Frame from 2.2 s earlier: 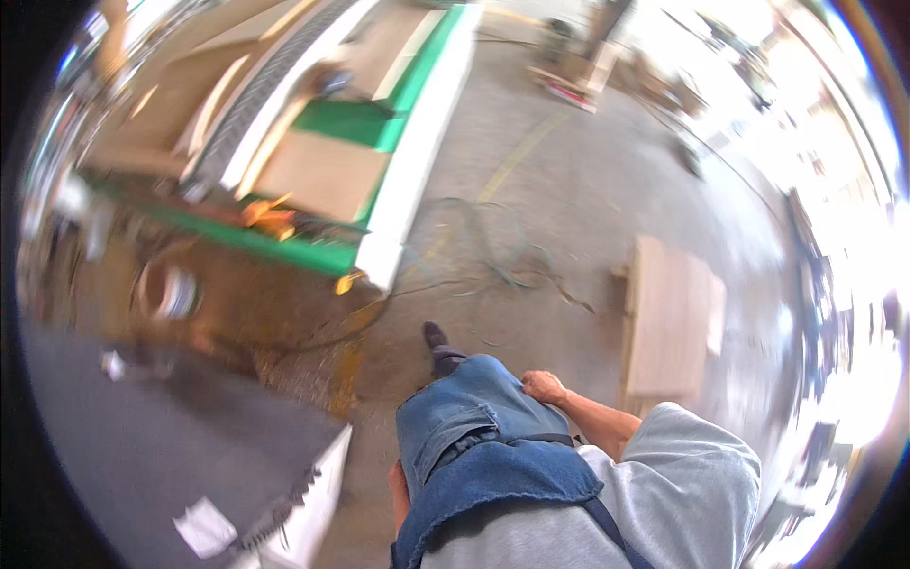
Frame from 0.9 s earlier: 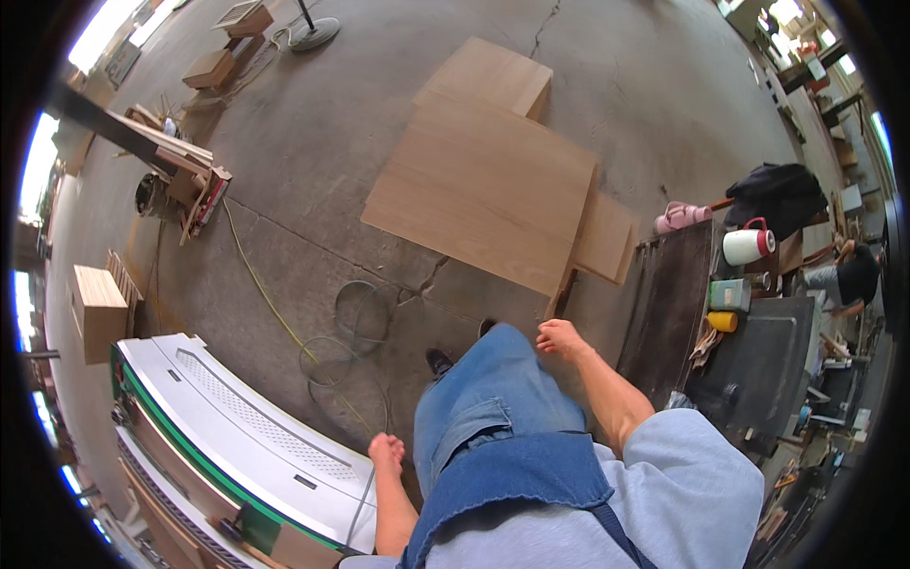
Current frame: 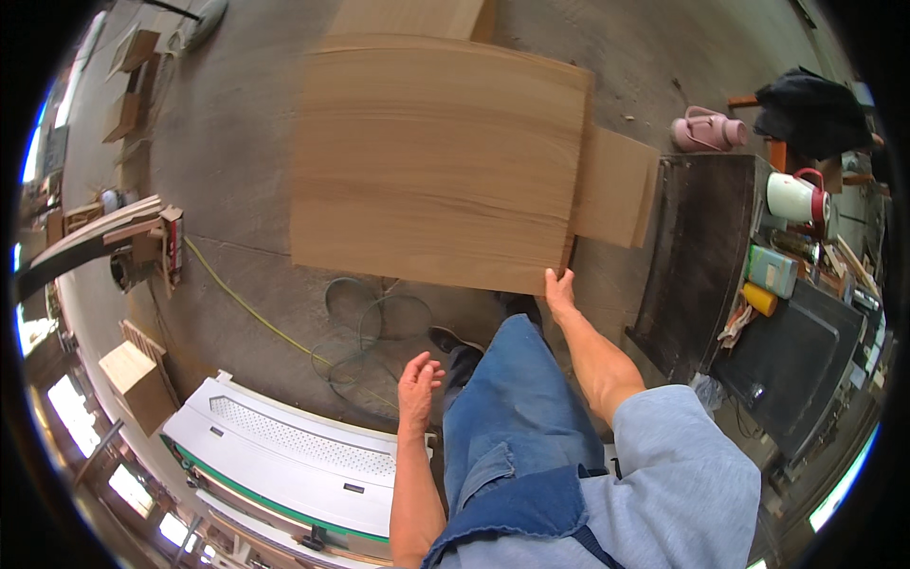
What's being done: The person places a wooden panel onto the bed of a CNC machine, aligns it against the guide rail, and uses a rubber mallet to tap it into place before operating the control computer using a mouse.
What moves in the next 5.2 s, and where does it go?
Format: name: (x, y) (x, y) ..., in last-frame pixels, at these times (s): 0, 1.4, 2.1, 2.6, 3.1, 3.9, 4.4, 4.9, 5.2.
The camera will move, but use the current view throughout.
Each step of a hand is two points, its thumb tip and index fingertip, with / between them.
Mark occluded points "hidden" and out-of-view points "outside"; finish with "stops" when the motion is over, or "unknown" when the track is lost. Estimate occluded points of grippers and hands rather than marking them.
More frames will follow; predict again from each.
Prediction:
oak-grain wooden panel: (409, 17) (409, 17) (409, 17) (409, 17) (409, 17) (409, 17) (409, 17) (409, 17) (388, 4)
left hand: (427, 368)/(427, 357) (290, 443)/(293, 435) (170, 333)/(173, 327) (172, 254)/(178, 250) (161, 180)/(166, 180) outside (276, 23)/(278, 30) (322, 4)/(323, 12) (339, 14)/(337, 21)

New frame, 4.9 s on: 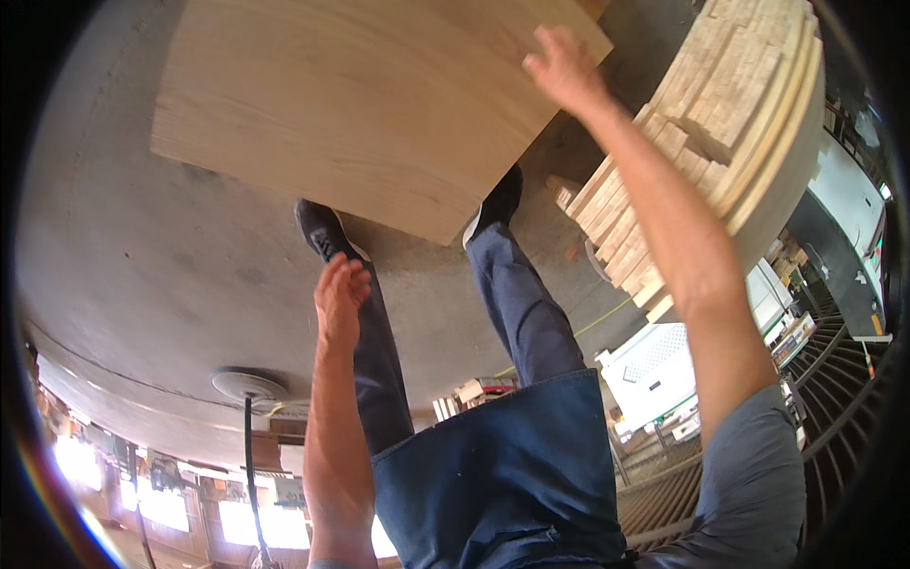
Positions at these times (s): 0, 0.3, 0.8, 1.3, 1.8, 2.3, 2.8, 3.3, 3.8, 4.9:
oak-grain wooden panel: (377, 85) (371, 116) (330, 117) hidden hidden (742, 560) (758, 483) (754, 432) (766, 431) (714, 341)
left hand: (344, 266)/(346, 255) (349, 217)/(348, 213) (262, 278)/(273, 273) (553, 557)/(569, 511) (461, 432)/(476, 399) (482, 446)/(495, 422) (601, 427)/(597, 413) (620, 388)/(610, 369) (612, 402)/(609, 385) (483, 503)/(478, 495)
right hand: (531, 54)/(544, 36) (553, 14)/outside (506, 79)/(537, 64) (574, 486)/(622, 360) unknown

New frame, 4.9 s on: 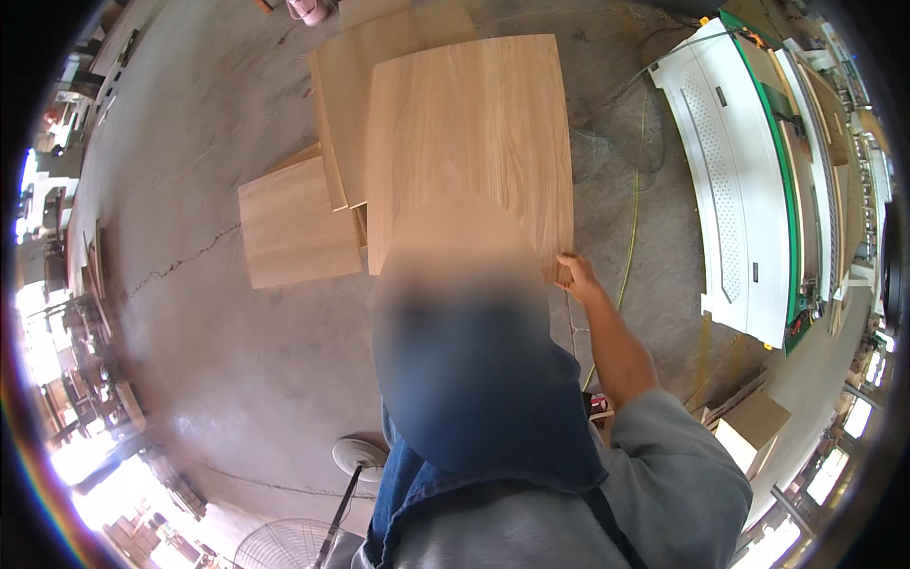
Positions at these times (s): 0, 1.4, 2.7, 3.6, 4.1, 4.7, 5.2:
oak-grain wooden panel: (471, 154) (460, 163) (353, 145) (353, 189) stops
left hand: (387, 410)/(390, 408) (400, 398)/(402, 393) (368, 279)/(351, 258) (294, 310)/(293, 299) (311, 310)/(312, 300) (317, 312)/(320, 305) (316, 317)/(318, 307)
right hand: (559, 254)/(561, 254) (552, 251)/(553, 256) (348, 302)/(357, 284) (463, 252)/(474, 245) (468, 248)/(477, 245) (485, 231)/(498, 223) (468, 190)/(484, 176)

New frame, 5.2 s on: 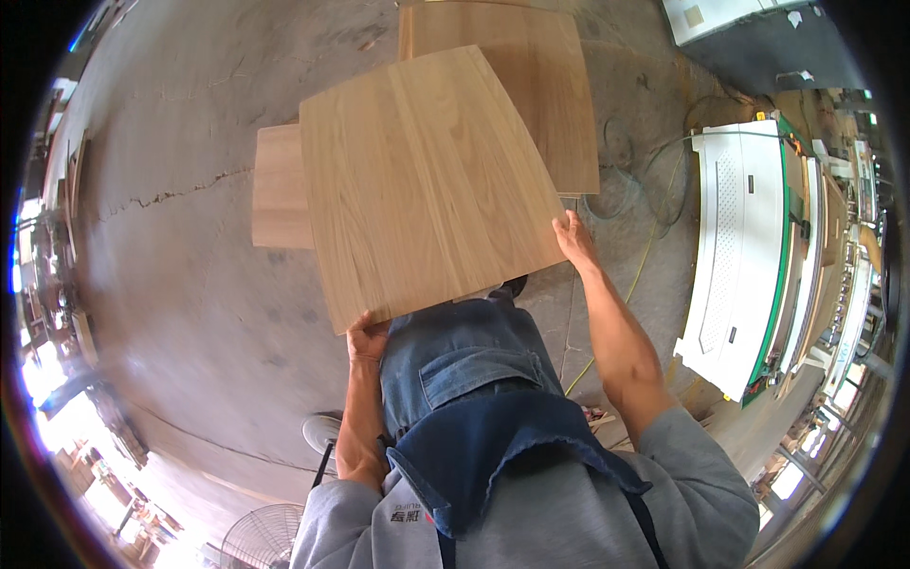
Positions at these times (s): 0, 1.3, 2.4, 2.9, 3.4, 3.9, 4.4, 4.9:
oak-grain wooden panel: (419, 182) (495, 134) (495, 134) (495, 134) (495, 134) (495, 134) (492, 133) (525, 126)
left hand: (367, 313)/(367, 300) (385, 381)/(383, 376) (422, 362)/(422, 360) (418, 378)/(415, 374) (406, 355)/(404, 350) (371, 276)/(369, 271) (390, 418)/(386, 413) (425, 377)/(418, 368)
right hand: (557, 222)/(569, 211) (555, 372)/(551, 375) (554, 381)/(551, 381) (568, 357)/(563, 358) (554, 336)/(549, 338) (563, 287)/(558, 292) (561, 230)/(566, 233) (604, 207)/(599, 208)

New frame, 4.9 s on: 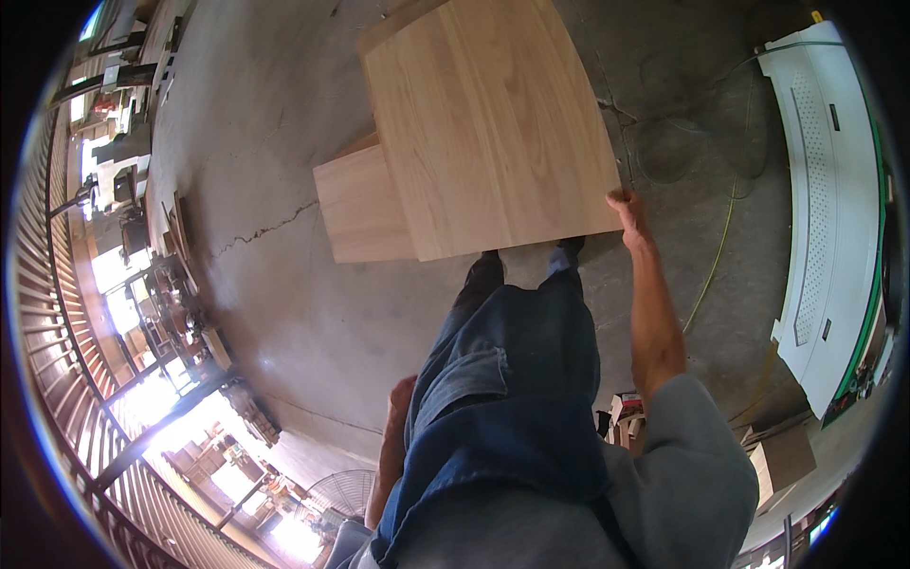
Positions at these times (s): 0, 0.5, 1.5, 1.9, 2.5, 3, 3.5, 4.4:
oak-grain wooden panel: (488, 125) (434, 131) (394, 184) (428, 167) (469, 140) (474, 129) (596, 228) (861, 177)
left hand: (421, 385)/(420, 376) (409, 301)/(421, 262) (362, 277)/(376, 277) (389, 251)/(397, 260) (397, 228)/(407, 229) (358, 231)/(375, 229) (446, 247)/(458, 246) (805, 69)/(789, 82)
right hand: (608, 195)/(609, 195) (520, 284)/(533, 271) (514, 225)/(530, 200) (548, 223)/(574, 202) (583, 212)/(607, 207) (576, 202)/(587, 206) (675, 348)/(660, 356) (836, 338)/(820, 338)

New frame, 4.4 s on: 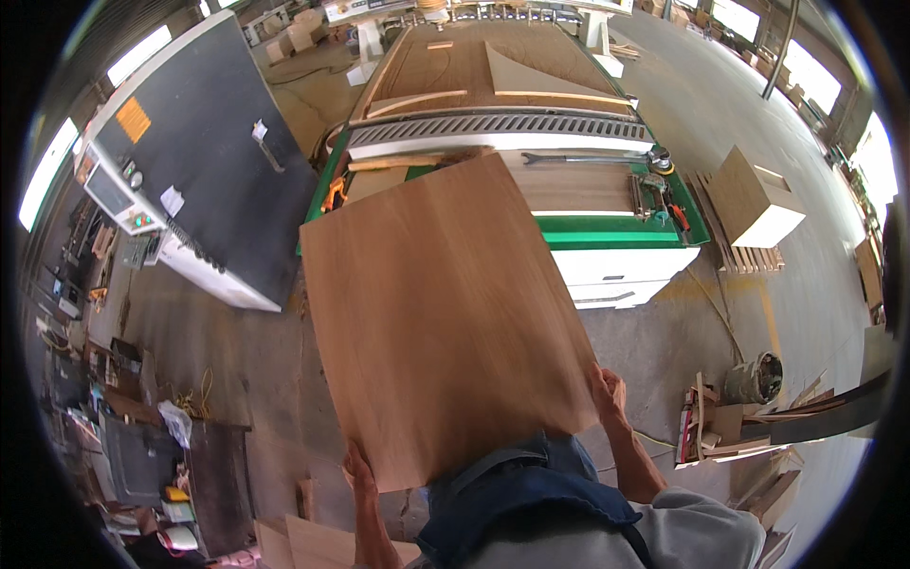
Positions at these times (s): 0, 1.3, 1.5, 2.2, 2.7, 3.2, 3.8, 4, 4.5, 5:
oak-grain wooden panel: (441, 316) (459, 172) (460, 174) (460, 165) (461, 164) (461, 164) (463, 165) (464, 164) (451, 145) (452, 122)
left hand: (347, 441)/(364, 440) (372, 199)/(379, 211) (376, 207)/(377, 217) (380, 264)/(377, 264) (364, 359)/(367, 358) (372, 293)/(377, 296) (376, 227)/(385, 227) (375, 226)/(383, 227) (354, 190)/(358, 191) (373, 128)/(373, 128)
right hand: (595, 367)/(596, 386) (547, 184)/(550, 200) (547, 191)/(552, 199) (434, 228)/(433, 219) (499, 315)/(497, 317) (498, 331)/(496, 335) (502, 319)/(500, 321) (521, 261)/(526, 258) (530, 195)/(539, 186) (523, 186)/(538, 178)

